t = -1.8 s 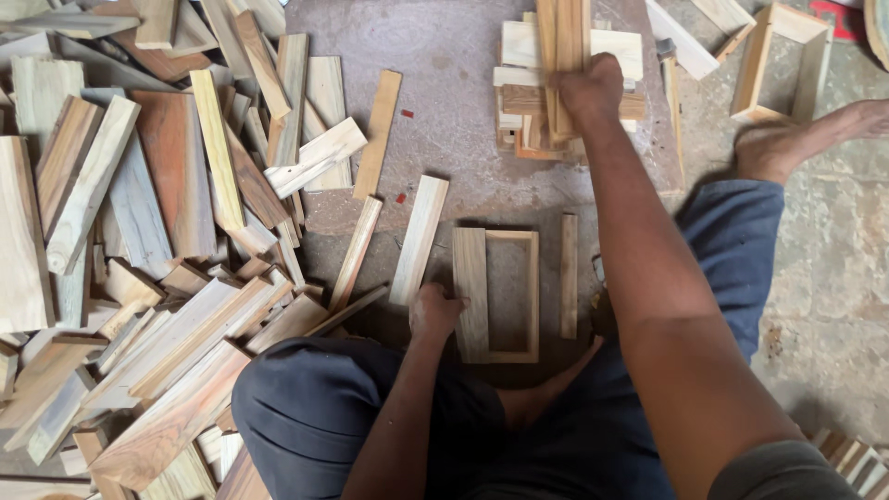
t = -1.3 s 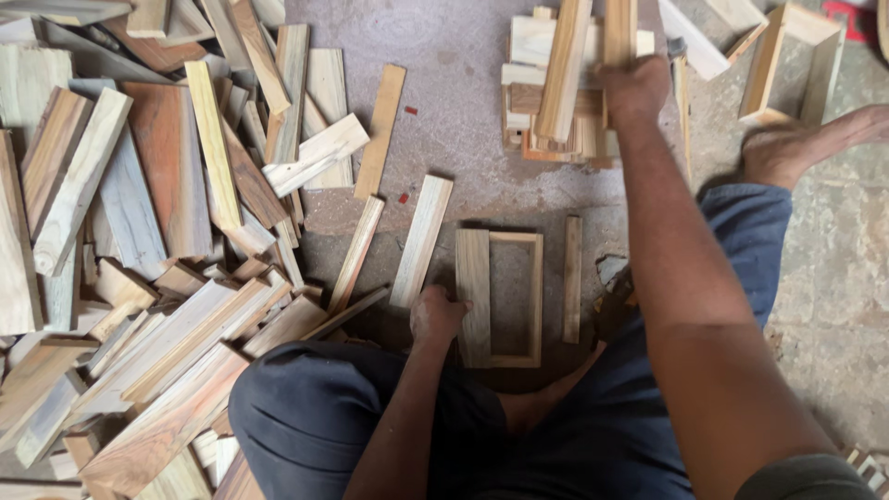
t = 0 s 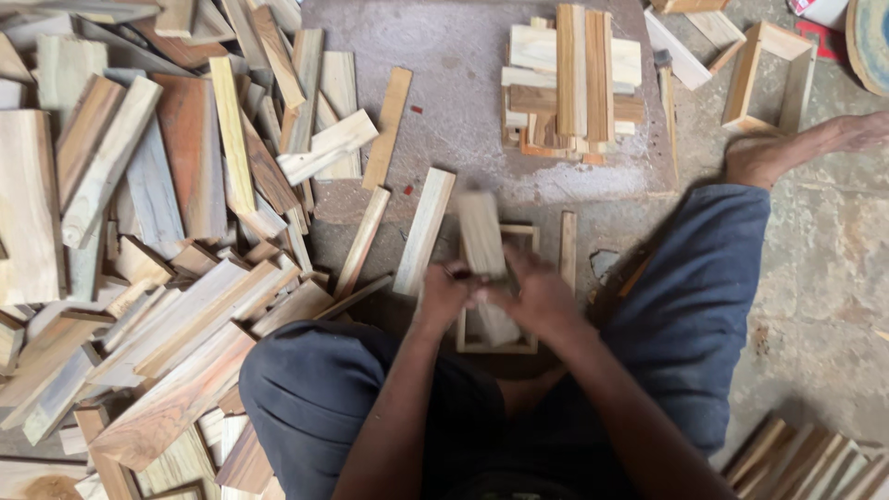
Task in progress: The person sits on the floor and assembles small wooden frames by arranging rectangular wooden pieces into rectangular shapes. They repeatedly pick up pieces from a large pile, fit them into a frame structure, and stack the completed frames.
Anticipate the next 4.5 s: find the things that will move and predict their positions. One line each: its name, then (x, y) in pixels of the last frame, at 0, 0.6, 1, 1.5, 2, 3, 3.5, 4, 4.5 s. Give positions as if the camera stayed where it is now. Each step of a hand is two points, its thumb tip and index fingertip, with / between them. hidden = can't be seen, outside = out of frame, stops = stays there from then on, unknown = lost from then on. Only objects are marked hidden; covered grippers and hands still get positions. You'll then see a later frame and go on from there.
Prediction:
grey-brown plank: (488, 268) (501, 113) (533, 48) (543, 53) (553, 119) stops
rectangular wooden frame: (499, 289) (499, 289) (499, 289) (499, 289) (498, 305) (501, 333) stops
pale cream plank: (425, 232) (425, 232) (425, 232) (425, 232) (425, 238) (559, 288) (587, 288) (583, 272) (548, 299)
wide plank with orange knot: (172, 396) (172, 396) (172, 396) (172, 396) (172, 396) (172, 396) (200, 414) (117, 450) (397, 290)
left hand: (486, 278)/(478, 281) (484, 258)/(477, 246) (494, 275)/(482, 261) (494, 273)/(485, 260) (440, 272)/(420, 254) (502, 314)/(493, 305) (194, 433)/(160, 416) (121, 471)/(84, 483) (415, 265)/(449, 259)
right hand: (482, 296)/(506, 245) (499, 160)/(519, 120) (521, 80)/(544, 52) (525, 64)/(549, 52) (517, 291)/(533, 259) (547, 297)/(545, 290) (590, 278)/(575, 282) (599, 262)/(575, 273) (574, 296)/(555, 293)

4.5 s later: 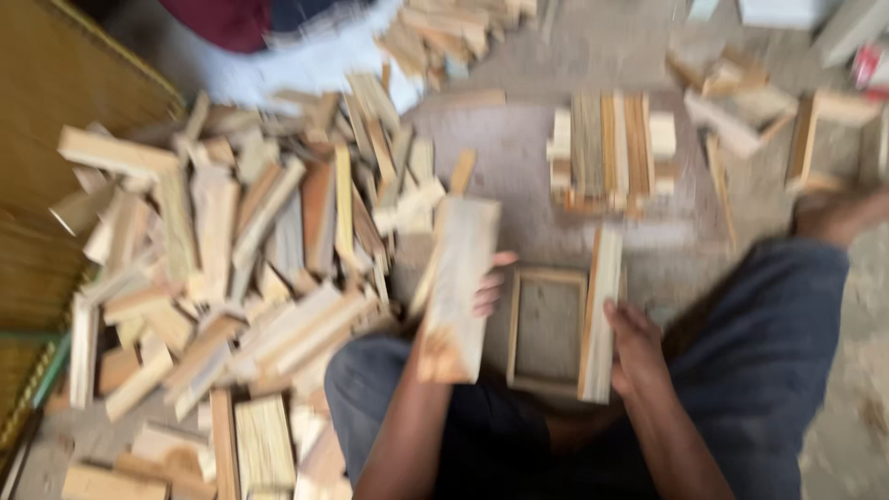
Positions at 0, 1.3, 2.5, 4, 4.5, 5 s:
pale cream plank: (600, 314) (561, 326) (567, 315) stops
wide plank with orange knot: (460, 289) (533, 309) (534, 311) (529, 316) stops
thin cream and orange strip: (424, 285) (424, 285) (424, 285) (432, 259) (492, 234) (526, 321)
left hand: (471, 258)/(501, 257) (519, 302)/(516, 300) (517, 304)/(513, 300) (426, 262)/(421, 261) (486, 264)/(481, 271) (420, 357)/(401, 337)
right hand: (615, 299)/(600, 299) (540, 329)/(549, 315) (572, 316)/(580, 315) (597, 326)/(606, 314) (569, 319)/(573, 305) (530, 336)/(530, 347)

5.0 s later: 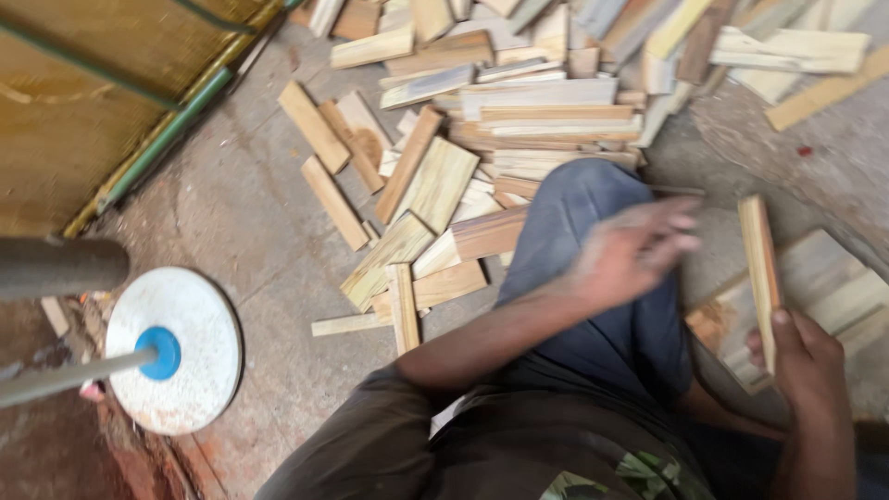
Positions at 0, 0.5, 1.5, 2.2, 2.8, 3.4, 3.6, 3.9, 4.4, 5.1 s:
pale cream plank: (845, 308) (845, 308) (845, 308) (845, 308) (845, 308) (845, 308) (845, 308) (845, 308) (857, 328) (849, 328)
wide plank with orange knot: (771, 289) (771, 289) (771, 289) (771, 289) (771, 289) (771, 289) (771, 289) (820, 292) (812, 291) (802, 292)
thin cream and orange strip: (763, 282) (833, 251) (725, 178) stops
narrow pale slat: hidden hidden hidden (491, 94) (764, 273) (812, 294) outside outside (877, 352) (875, 352)
narrow pinkish-tan slat: hidden hidden hidden (459, 62) (681, 232) (580, 132) stops
short yellow-green plank: (388, 260) (406, 238) (395, 242) stops
left hand: (679, 244)/(677, 207) (378, 226)/(368, 227) (509, 192)/(517, 174) (422, 142)/(417, 135) (579, 273)/(596, 263) (541, 141)/(533, 128) (750, 191)/(753, 176) (826, 267)/(809, 254) (795, 278)/(784, 269) (791, 280)/(778, 267)
right hand: (780, 311)/(760, 316) (819, 256)/(803, 255) (737, 335)/(746, 312) (767, 339)/(776, 314) (750, 274)/(741, 265) (826, 318)/(810, 300) outside outside (880, 348)/(877, 350) (872, 351)/(872, 354)

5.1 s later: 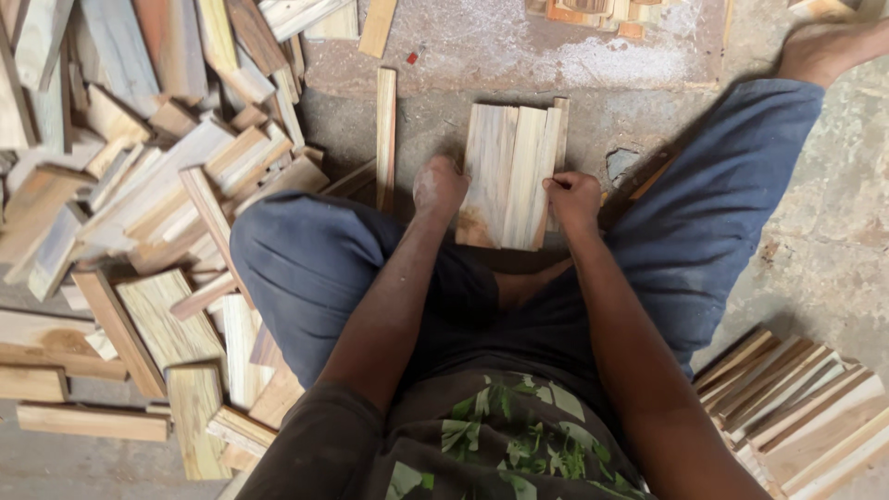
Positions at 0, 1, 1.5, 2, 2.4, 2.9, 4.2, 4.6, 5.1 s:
pale cream plank: (524, 178) (521, 172) (531, 179) (525, 182) (525, 182) (524, 178) (428, 37) stops
wide plank with orange knot: (486, 176) (469, 166) (479, 172) (474, 175) (474, 175) (471, 171) (469, 189) (480, 155) (476, 208)
narrow pale slat: (547, 179) (495, 189) (509, 196) (500, 209) (498, 209) (487, 204) (462, 184) stops
whitish plank with dark flecks: (303, 14) (303, 14) (303, 14) (303, 14) (303, 14) (303, 14) (303, 14) (305, 42) (435, 111)
left hand: (471, 178)/(458, 176) (452, 171)/(441, 166) (461, 178)/(443, 171) (461, 180)/(443, 176) (460, 181)/(441, 174) (459, 176)/(442, 172) (458, 184)/(440, 173) (459, 181)/(446, 174) (457, 178)/(448, 171)
right hand: (545, 180)/(548, 181) (523, 172)/(535, 174) (531, 185)/(542, 194) (526, 187)/(536, 195) (525, 188)/(534, 195) (525, 184)/(533, 190) (414, 38)/(426, 17) (329, 57)/outside (432, 146)/(448, 133)

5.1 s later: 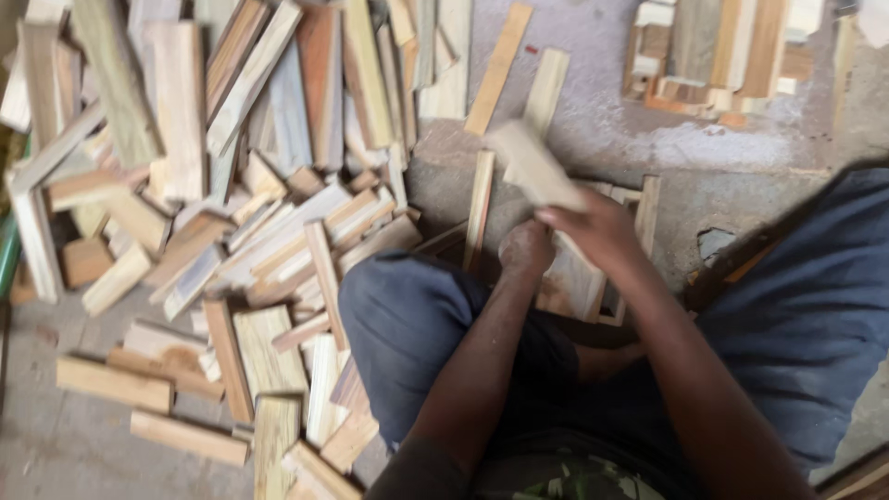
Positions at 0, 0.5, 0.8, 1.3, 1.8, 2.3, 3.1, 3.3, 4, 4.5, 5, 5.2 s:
wide plank with orange knot: (572, 271) (578, 248) (578, 248) (578, 248) (578, 248) (578, 248) (578, 248) (588, 239) (584, 232) (581, 236) stops
narrow pale slat: (599, 289) (599, 289) (599, 289) (599, 289) (599, 289) (599, 289) (599, 289) (599, 289) (657, 248) (627, 251) (611, 245) (614, 241)
whitish plank with dark flecks: (542, 178) (530, 91) stops
grey-green plank with orange edge: (425, 42) (425, 42) (436, 22) (439, 63) (635, 238) (631, 244) (462, 95) stops
blue-grey plank: (289, 107) (289, 107) (289, 107) (289, 107) (289, 107) (303, 102) (700, 227) (660, 250) (637, 242) (636, 247) (652, 242) (637, 241)
left hand: (554, 240)/(545, 232) (553, 243)/(537, 233) (456, 95)/(449, 91) (450, 97)/(433, 93) (599, 286)/(605, 274) (346, 129)/(316, 114) (590, 246)/(586, 241) (570, 234)/(558, 225) (568, 240)/(552, 241) (564, 240)/(549, 237) stops
right hand: (543, 214)/(557, 202) (544, 153)/(576, 120) (681, 300)/(689, 268) (717, 302)/(715, 281) (641, 235)/(627, 225) (642, 241)/(636, 236) (689, 245)/(687, 227) (667, 261)/(671, 242) (637, 252)/(651, 262) (632, 258)/(650, 274) (644, 249)/(656, 256) (620, 255)/(642, 264)

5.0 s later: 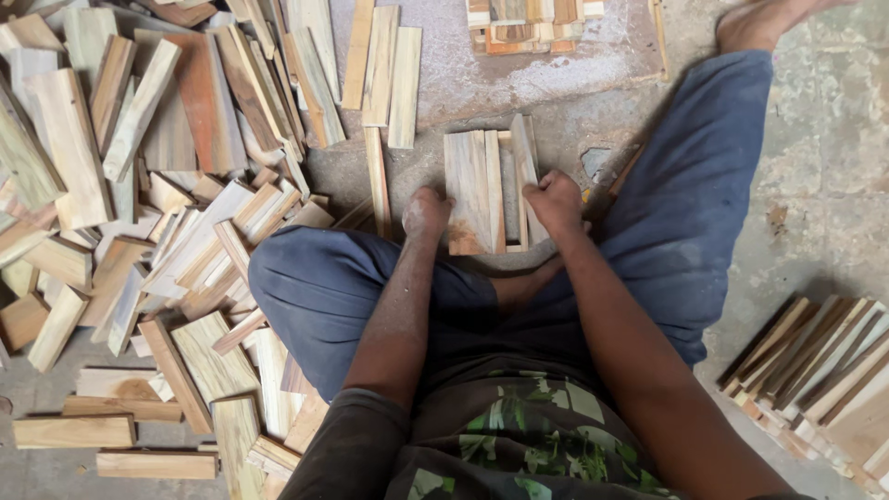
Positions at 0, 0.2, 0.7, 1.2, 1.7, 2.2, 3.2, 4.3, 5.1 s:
wide plank with orange knot: (467, 193) (465, 189) (467, 191) (460, 198) (460, 191) (460, 190) (462, 188) (465, 194) (474, 214)
blue-grey plank: (528, 179) (514, 182) (516, 185) (508, 194) (512, 187) (514, 186) (514, 178) (542, 164) outside
left hand: (452, 200)/(437, 198) (454, 199)/(438, 196) (455, 199)/(443, 198) (443, 199)/(433, 200) (448, 202)/(430, 194) (447, 201)/(431, 195) (454, 205)/(432, 197) (460, 199)/(441, 196) (468, 205)/(451, 210)
right hand: (523, 188)/(536, 191) (503, 198)/(525, 201) (520, 191)/(531, 188) (507, 195)/(523, 205) (513, 205)/(522, 210) (513, 199)/(524, 203) (510, 196)/(523, 190) (538, 171)/(546, 168) outside

